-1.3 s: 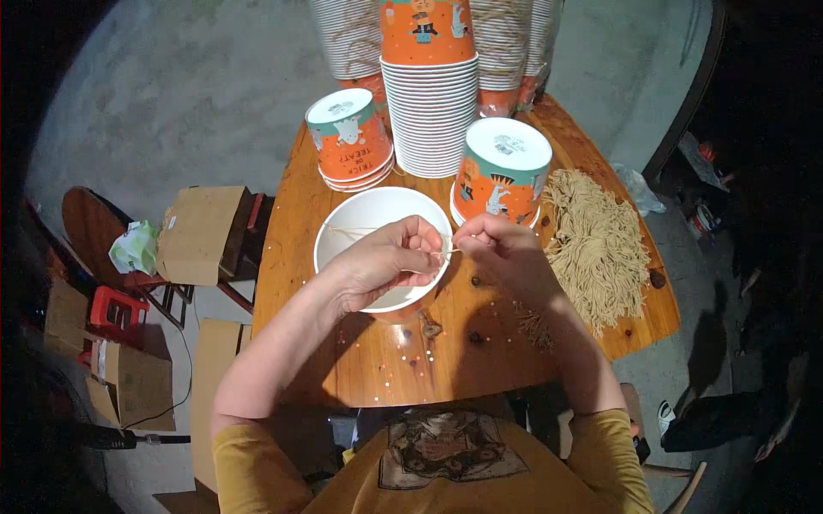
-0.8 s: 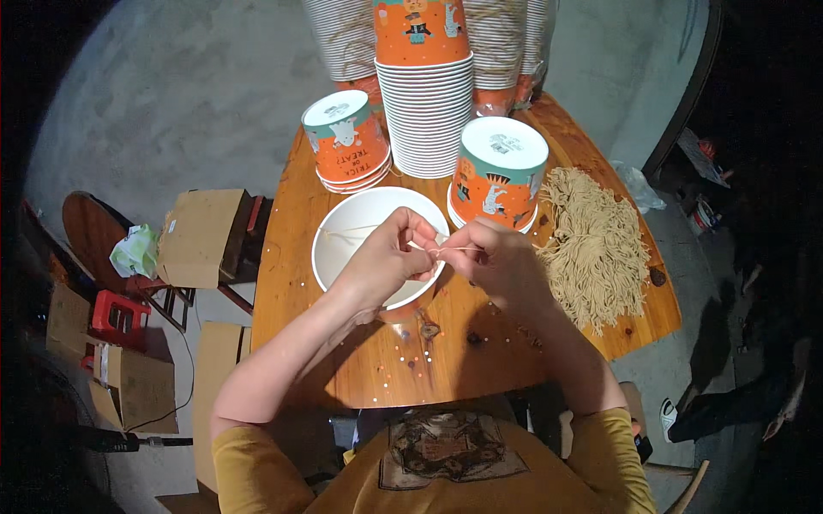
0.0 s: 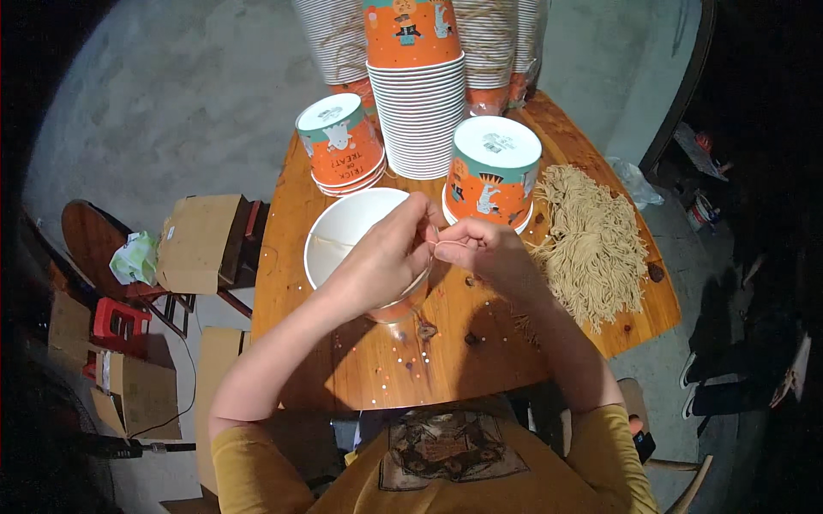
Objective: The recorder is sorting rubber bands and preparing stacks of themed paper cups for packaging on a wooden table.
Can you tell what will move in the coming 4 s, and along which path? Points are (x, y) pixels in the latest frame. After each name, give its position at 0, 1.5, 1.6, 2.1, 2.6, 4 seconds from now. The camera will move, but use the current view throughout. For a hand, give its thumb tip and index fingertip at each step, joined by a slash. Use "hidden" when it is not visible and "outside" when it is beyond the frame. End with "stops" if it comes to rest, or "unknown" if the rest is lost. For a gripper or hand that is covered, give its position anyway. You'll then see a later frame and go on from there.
left hand: (432, 247)/(433, 227) (424, 265)/(416, 262) (422, 256)/(414, 256) (423, 258)/(419, 249) (425, 259)/(422, 235) (428, 250)/(420, 235)

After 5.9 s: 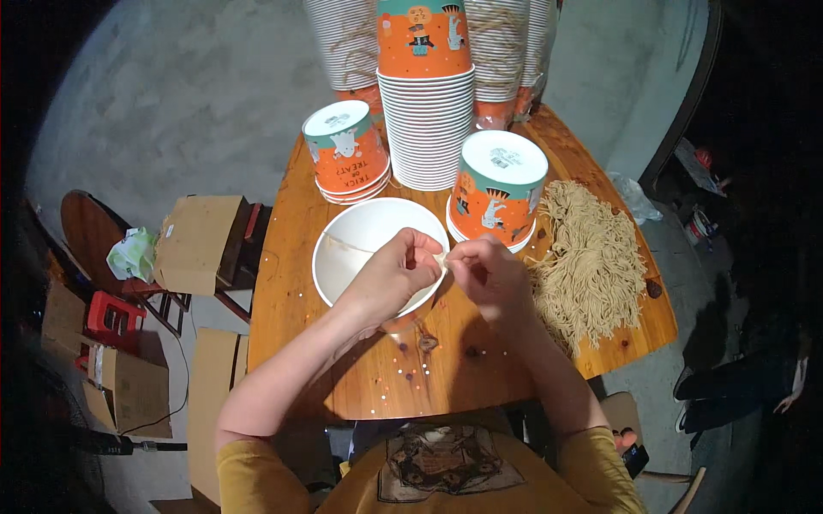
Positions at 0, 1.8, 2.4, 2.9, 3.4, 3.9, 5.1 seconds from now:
orange Halloween paper bucket: (381, 260) (374, 259) (381, 255) (395, 250) (393, 258) (390, 254) (328, 259)
piece of tan twine: (441, 260) (433, 257) (436, 257) (421, 245) (398, 243) (400, 243) (391, 229)
left hand: (436, 271)/(437, 254) (426, 258)/(425, 259) (427, 253)/(423, 255) (405, 314)/(399, 301) (379, 292)/(381, 289) (397, 296)/(390, 296) (296, 198)/(310, 199)
right hand: (454, 266)/(459, 255) (446, 273)/(454, 263) (449, 278)/(454, 266) (474, 254)/(467, 243) (407, 262)/(409, 252) (403, 234)/(411, 230) (395, 318)/(388, 237)

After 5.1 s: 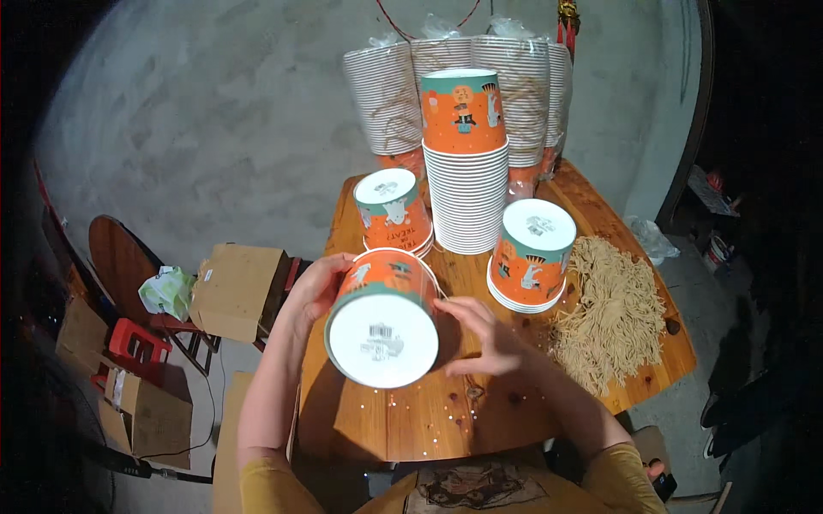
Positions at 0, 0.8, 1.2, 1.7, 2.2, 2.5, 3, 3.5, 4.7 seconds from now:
orange Halloween paper bucket: (383, 317) (394, 204) (379, 245) (374, 252) (381, 243) (386, 237) stops
orange Halloween paper bucket: (532, 251) (532, 251) (532, 251) (532, 251) (527, 245) (528, 248) (526, 245) (554, 201) (463, 298)
short stack of orange buckets with twine handles: (393, 215) (399, 248) (388, 293) (383, 295) (394, 288) stops
short stack of orange paper buckets: (526, 297) (526, 297) (526, 297) (526, 297) (522, 290) (525, 293) (523, 291) (529, 277) (538, 250)
piece of tan twine: (438, 290) hidden hidden (440, 269) (440, 269) (440, 269) (440, 269) (440, 269) hidden
left hand: (351, 260)/(363, 261) (344, 194)/(369, 199) (331, 240)/(354, 236) (329, 268)/(327, 260) (392, 287)/(341, 252) (399, 291)/(372, 257) (522, 298)/(475, 257) (527, 293)/(489, 256) (469, 345)/(480, 318)
right hand: (447, 368)/(441, 299) (406, 216)/(426, 196) (405, 267)/(428, 238) (504, 257)/(511, 237) (535, 242)/(541, 239) (542, 227)/(545, 215) (529, 234)/(527, 213) (572, 193)/(579, 187) (556, 312)/(552, 307)

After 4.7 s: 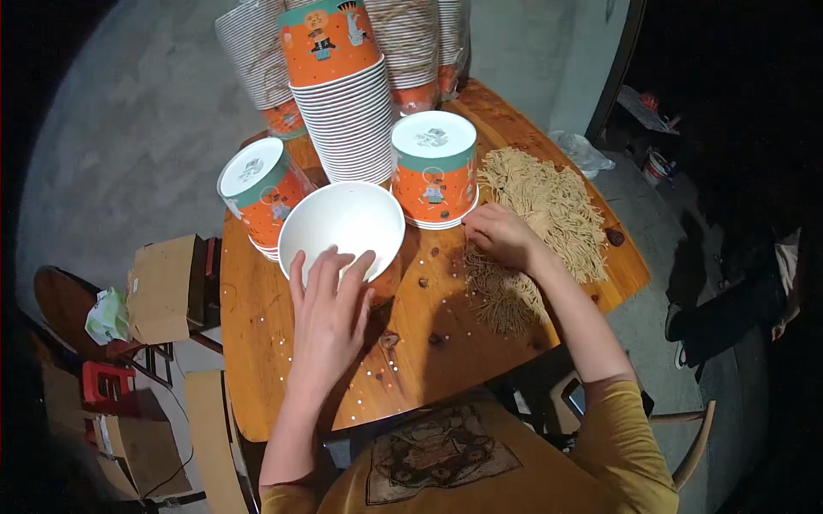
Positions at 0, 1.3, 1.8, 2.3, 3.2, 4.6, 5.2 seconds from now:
piece of tan twine: (465, 236) (381, 340) (403, 297) (389, 278) (390, 259) (411, 268) (400, 251)
left hand: (361, 292)/(364, 260) (370, 357)/(364, 345) (328, 293)/(338, 279) (350, 278)/(349, 268) (365, 264)/(362, 250) (397, 267)/(396, 272) (389, 249)/(386, 233)
right hand: (472, 237)/(466, 232) (391, 344)/(389, 339) (408, 302)/(412, 302) (391, 283)/(397, 284) (395, 269)/(401, 267) (410, 276)/(421, 281) (406, 255)/(403, 251)

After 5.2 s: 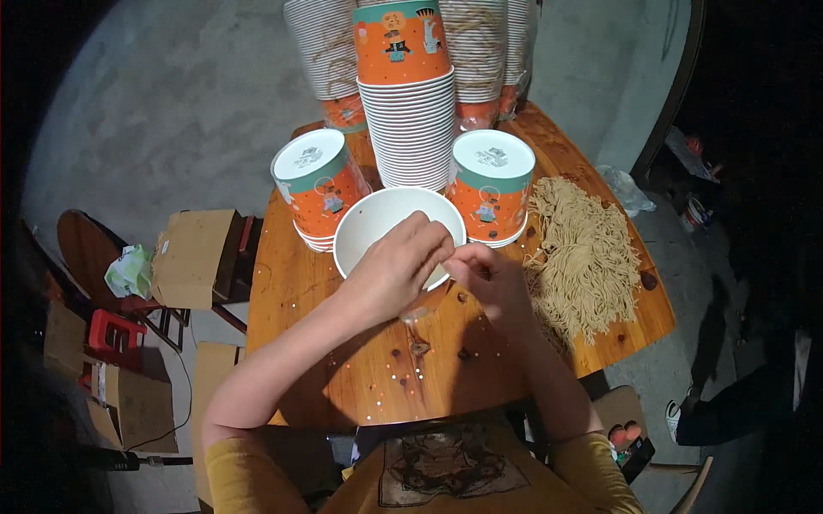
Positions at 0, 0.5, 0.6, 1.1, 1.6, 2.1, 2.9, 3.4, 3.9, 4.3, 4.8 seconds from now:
piece of tan twine: (449, 262) (445, 251) (444, 250) (453, 251) (449, 257) (466, 262) (453, 268) (468, 256) (453, 260) stops
left hand: (439, 259)/(439, 243) (443, 273)/(435, 273) (442, 271)/(436, 271) (449, 259)/(447, 260) (454, 264)/(456, 265) (453, 264)/(457, 266) (453, 264)/(456, 257) (445, 262)/(447, 249) (434, 265)/(440, 248) (443, 261)/(440, 255) (444, 257)/(440, 255)
right hand: (453, 267)/(451, 263) (449, 257)/(440, 260) (456, 258)/(450, 251) (466, 273)/(471, 271) (449, 250)/(459, 245) (474, 267)/(479, 258) (450, 284)/(457, 275) (469, 272)/(475, 253) (458, 270)/(467, 271) stops

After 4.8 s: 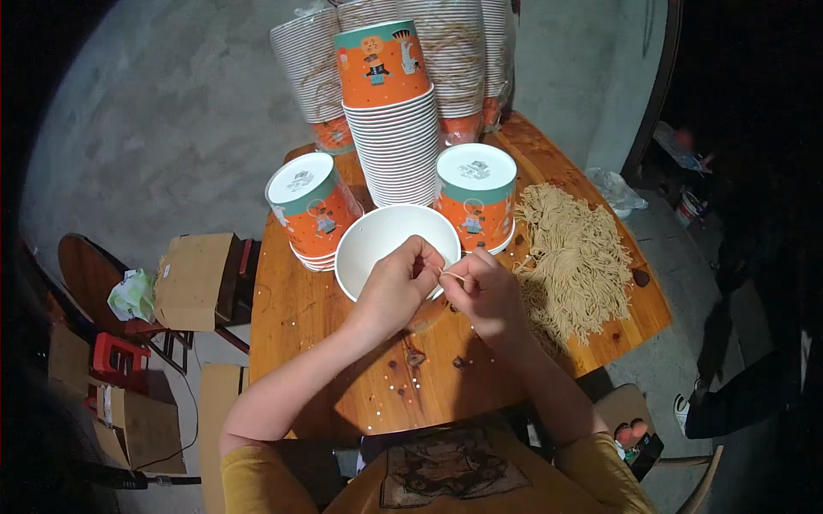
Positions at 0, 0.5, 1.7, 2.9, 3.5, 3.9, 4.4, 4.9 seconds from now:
orange Halloween paper bucket: (397, 260) (397, 261) (396, 261) (396, 261) (394, 258) (398, 259) (415, 267) (413, 266)
piece of tan twine: (447, 272) (448, 270) (457, 279) (455, 280) (450, 285) (447, 277) (404, 278) (407, 271)
left hand: (433, 269)/(430, 268) (437, 273)/(433, 249) (446, 281)/(445, 258) (438, 271)/(435, 252) (435, 268)/(428, 255) (415, 311)/(409, 300) (401, 287)/(394, 290) (395, 309)/(392, 296)
right hand: (447, 282)/(456, 279) (452, 278)/(458, 274) (464, 266)/(462, 277) (454, 285)/(458, 267) (468, 296)/(472, 290) (466, 270)/(468, 263) (413, 275)/(411, 268) (418, 252)/(426, 248)

